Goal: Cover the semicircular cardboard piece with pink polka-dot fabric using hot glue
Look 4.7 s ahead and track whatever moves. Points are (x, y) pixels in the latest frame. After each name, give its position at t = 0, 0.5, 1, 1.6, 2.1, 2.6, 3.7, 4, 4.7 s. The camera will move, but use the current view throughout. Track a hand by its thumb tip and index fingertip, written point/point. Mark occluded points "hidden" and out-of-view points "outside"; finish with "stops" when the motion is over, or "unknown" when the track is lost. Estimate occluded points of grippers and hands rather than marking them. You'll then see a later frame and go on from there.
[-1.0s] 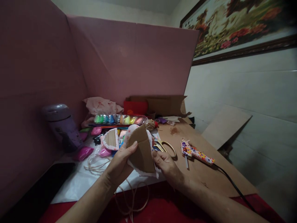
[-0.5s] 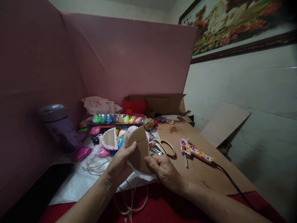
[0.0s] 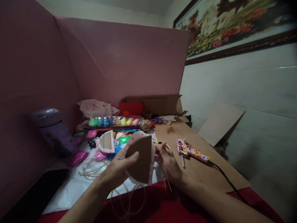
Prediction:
semicircular cardboard piece with pink polka-dot fabric: (140, 158) (144, 159) (138, 152) (126, 140) (126, 140) (127, 141) (132, 145) (132, 145) (138, 150)
floral-patterned hot glue gun: (191, 151) (191, 151) (191, 151) (191, 151) (191, 151) (191, 151) (191, 151) (189, 149) (181, 147)
left hand: (139, 153)/(141, 138) (140, 157)/(145, 143) (135, 151)/(136, 135) (125, 140)/(124, 128) (124, 139)/(122, 126) (126, 140)/(123, 127) (132, 142)/(129, 127) (132, 142)/(129, 127) (137, 150)/(136, 135)
right hand: (163, 143)/(150, 154) (175, 138)/(155, 138) (167, 139)/(156, 133) (141, 165)/(139, 151) (139, 162)/(142, 164) (142, 161)/(142, 159) (199, 157)/(189, 145) (194, 155)/(185, 146) (173, 160)/(181, 175)

